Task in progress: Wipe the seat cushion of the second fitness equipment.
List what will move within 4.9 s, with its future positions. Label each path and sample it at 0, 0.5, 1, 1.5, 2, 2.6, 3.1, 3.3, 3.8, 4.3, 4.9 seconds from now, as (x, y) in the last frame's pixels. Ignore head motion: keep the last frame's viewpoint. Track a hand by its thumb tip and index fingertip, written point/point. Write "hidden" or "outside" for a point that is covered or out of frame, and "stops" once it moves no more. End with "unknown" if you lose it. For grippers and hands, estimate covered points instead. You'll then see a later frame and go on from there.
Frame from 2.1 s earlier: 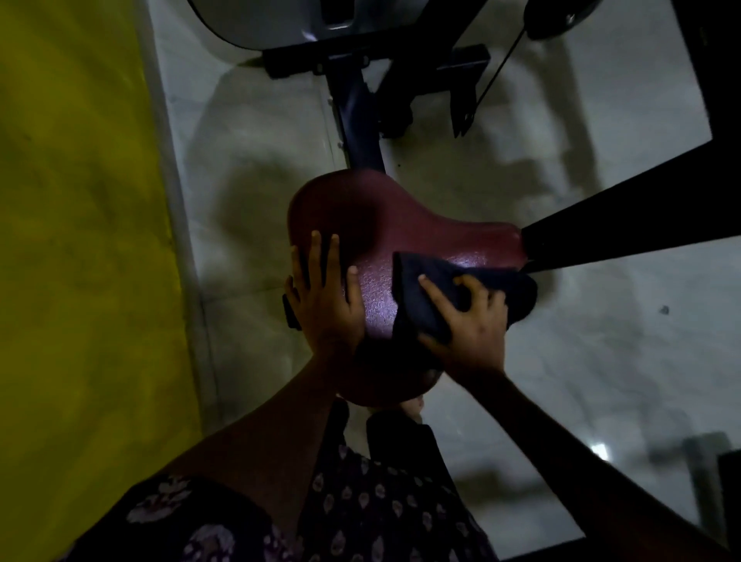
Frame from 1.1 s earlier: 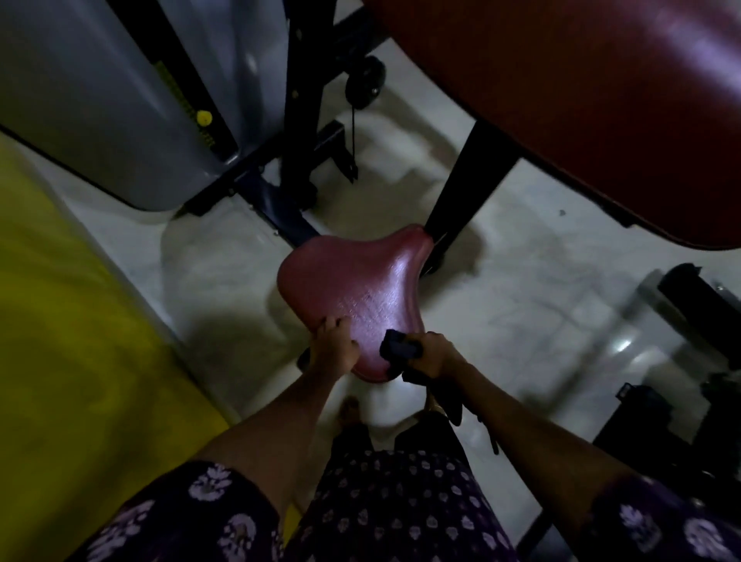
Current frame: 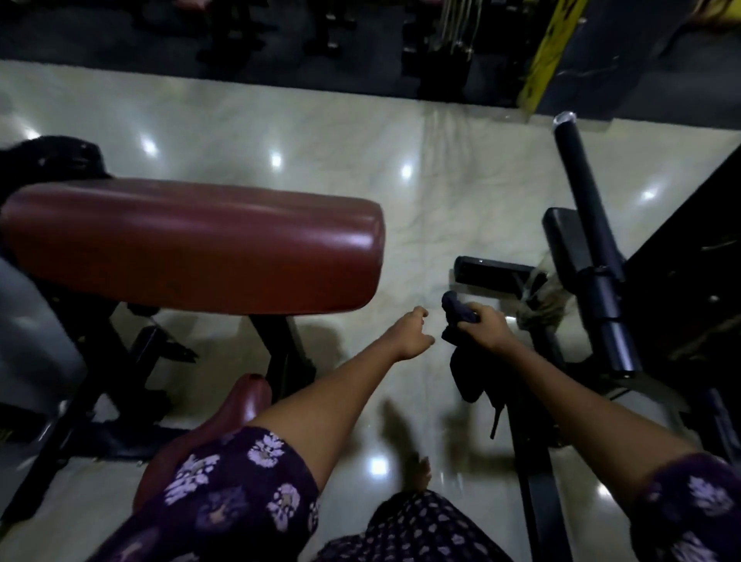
dark blue cleaning cloth: (475, 351) (499, 239) (472, 171) (416, 136) (411, 92) (490, 56) (576, 74) (613, 77) (711, 78) outside outside
left hand: (432, 337)/(422, 311) (457, 217)/(445, 195) (422, 161)/(411, 144) (364, 134)/(354, 127) (363, 94)/(351, 89) (449, 43)/(447, 39) (549, 49)/(551, 47) (589, 52)/(592, 50) (682, 60)/(689, 59) outside outside
right hand: (460, 326)/(458, 316) (478, 208)/(482, 209) (450, 151)/(453, 149) (393, 118)/(388, 117) (392, 80)/(387, 81) (478, 38)/(477, 41) (578, 55)/(579, 57) (619, 57)/(622, 59) (715, 59)/(720, 63) outside outside

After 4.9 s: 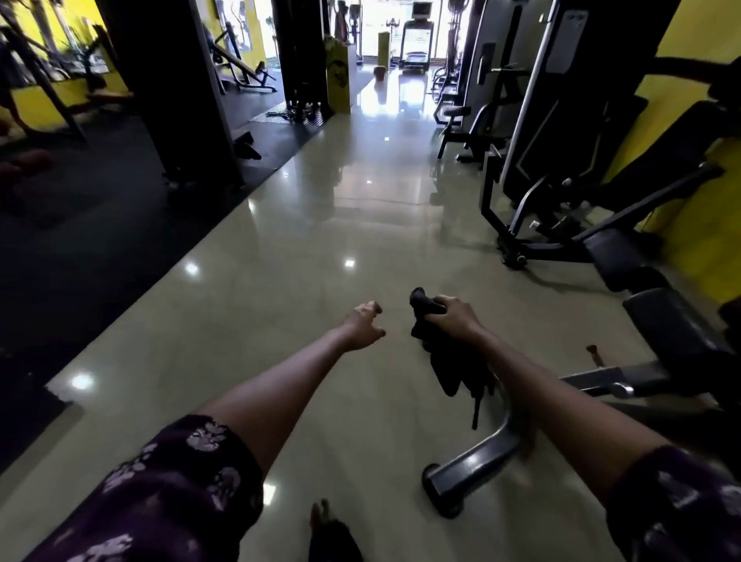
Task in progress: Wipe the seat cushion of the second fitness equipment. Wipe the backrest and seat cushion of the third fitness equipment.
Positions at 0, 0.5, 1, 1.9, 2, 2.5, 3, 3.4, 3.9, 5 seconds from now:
dark blue cleaning cloth: (453, 345) (437, 248) (458, 203) (499, 157) (511, 159) (571, 142) (617, 128) (655, 115) (724, 90) outside
left hand: (382, 328)/(376, 309) (388, 238)/(386, 228) (424, 191)/(425, 184) (478, 146)/(481, 145) (491, 147)/(494, 146) (550, 135)/(554, 133) (598, 123)/(604, 120) (629, 117)/(633, 115) (672, 117)/(674, 114) (709, 105)/(699, 102)
right hand: (424, 314)/(424, 310) (420, 227)/(423, 227) (448, 183)/(450, 183) (496, 142)/(504, 143) (510, 142)/(519, 144) (568, 130)/(573, 132) (617, 115)/(622, 117) (653, 103)/(659, 102) (715, 84)/(722, 78) outside

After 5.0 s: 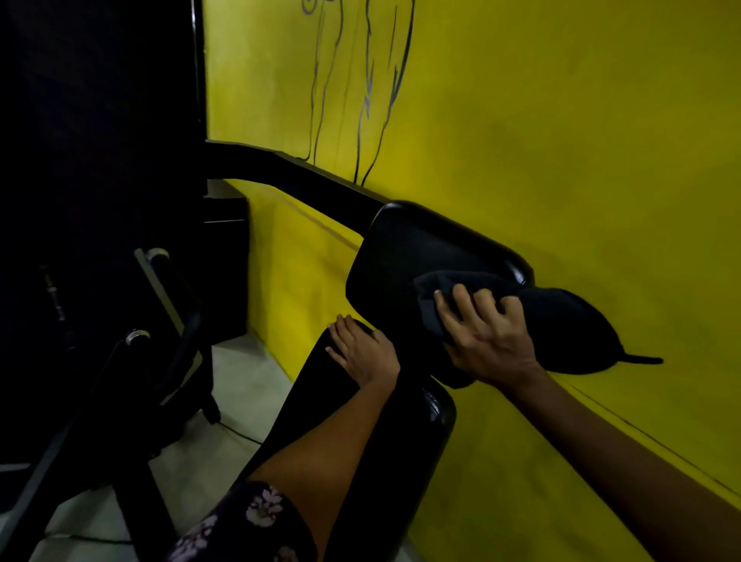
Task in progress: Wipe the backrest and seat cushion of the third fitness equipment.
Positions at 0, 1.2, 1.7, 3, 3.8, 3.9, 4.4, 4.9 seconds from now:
dark blue cleaning cloth: (521, 324) (507, 250) (494, 250) (435, 243) (463, 268) (483, 299) (486, 310) (479, 240)
right hand: (447, 321)/(449, 287) (450, 236)/(458, 207) (413, 264)/(416, 216) (374, 280)/(370, 241) (407, 309)/(398, 265) (421, 334)/(408, 292) (430, 344)/(418, 302) (402, 243)/(406, 195)

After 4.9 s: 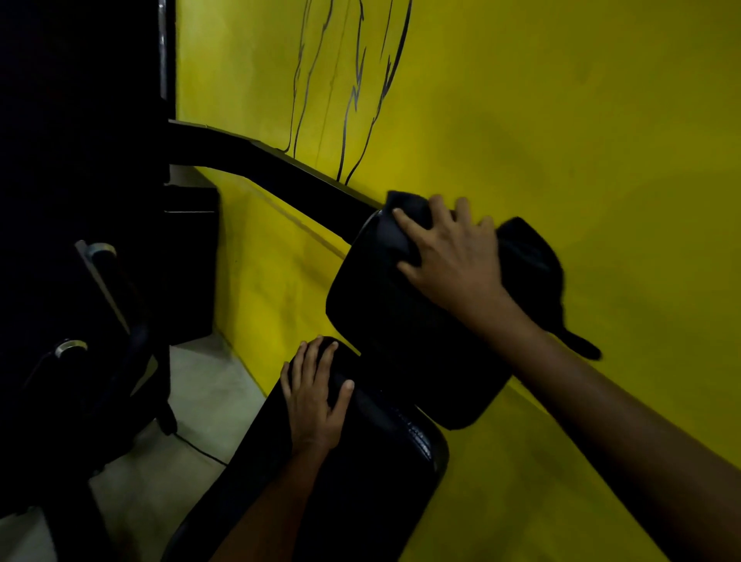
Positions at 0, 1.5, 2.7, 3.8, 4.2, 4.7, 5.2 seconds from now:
dark blue cleaning cloth: (486, 261) (519, 386) (546, 383) (417, 282) (526, 376) (521, 325) (489, 405)
right hand: (397, 258)/(403, 202) (443, 383)/(456, 331) (477, 359)/(489, 307) (355, 327)/(353, 286) (451, 389)/(446, 333) (436, 320)/(443, 274) (417, 430)/(404, 392)

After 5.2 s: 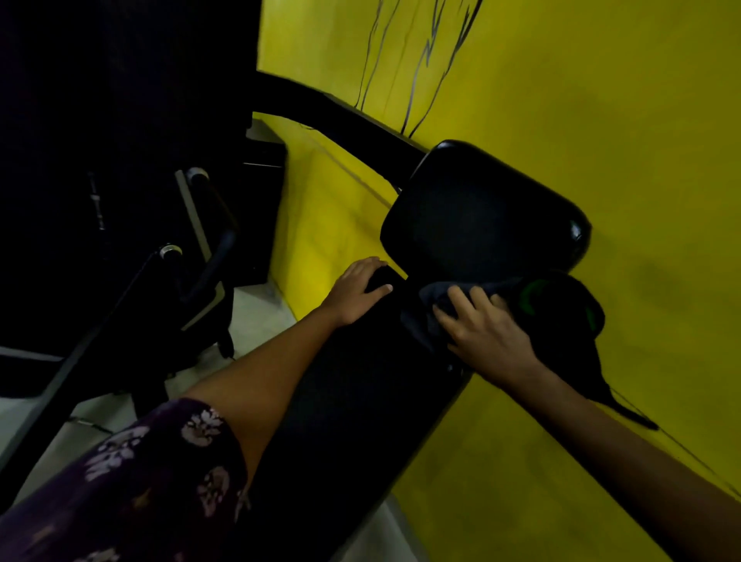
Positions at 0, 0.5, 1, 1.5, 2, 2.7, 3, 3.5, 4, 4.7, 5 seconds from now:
dark blue cleaning cloth: (519, 324) (596, 331) (579, 286) (569, 293) (608, 275) (585, 217) (510, 168) (475, 166) (477, 226) (462, 351) (462, 364)
left hand: (388, 286)/(384, 262) (392, 258)/(377, 236) (533, 202)/(541, 171) (537, 198)/(532, 174) (537, 201)/(531, 170) (482, 213)/(457, 180) (476, 235)/(454, 203) (446, 290)/(426, 250) (413, 314)/(391, 278) (375, 328)/(385, 286) (365, 346)/(380, 298)
right hand: (450, 341)/(442, 305) (607, 301)/(637, 266) (575, 261)/(615, 234) (539, 286)/(572, 267) (585, 227)/(583, 193) (508, 170)/(494, 142) (441, 143)/(438, 122) (390, 199)/(394, 179) (434, 292)/(419, 246) (417, 369)/(411, 327) (403, 368)/(421, 324)

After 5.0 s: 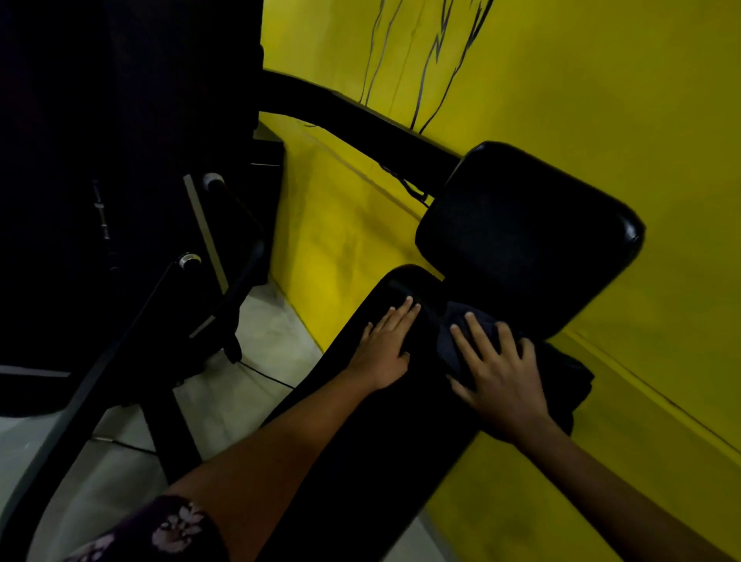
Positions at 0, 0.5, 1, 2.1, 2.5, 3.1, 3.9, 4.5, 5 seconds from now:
dark blue cleaning cloth: (509, 365) (495, 366) (445, 327) (438, 435) (418, 417) (379, 369) (347, 424) (342, 421) (314, 439)
left hand: (405, 351)/(417, 302) (384, 369)/(382, 314) (375, 412)/(358, 350) (332, 452)/(339, 392) (319, 486)/(316, 421) (357, 499)/(321, 435) (278, 542)/(254, 488) outside/(235, 532) outside/(232, 533)
right hand: (450, 371)/(463, 327) (434, 351)/(447, 307) (390, 327)/(395, 287) (402, 400)/(430, 374) (389, 393)/(407, 357) (339, 399)/(340, 364) (338, 473)/(321, 444) (313, 449)/(301, 421) (289, 469)/(285, 454)

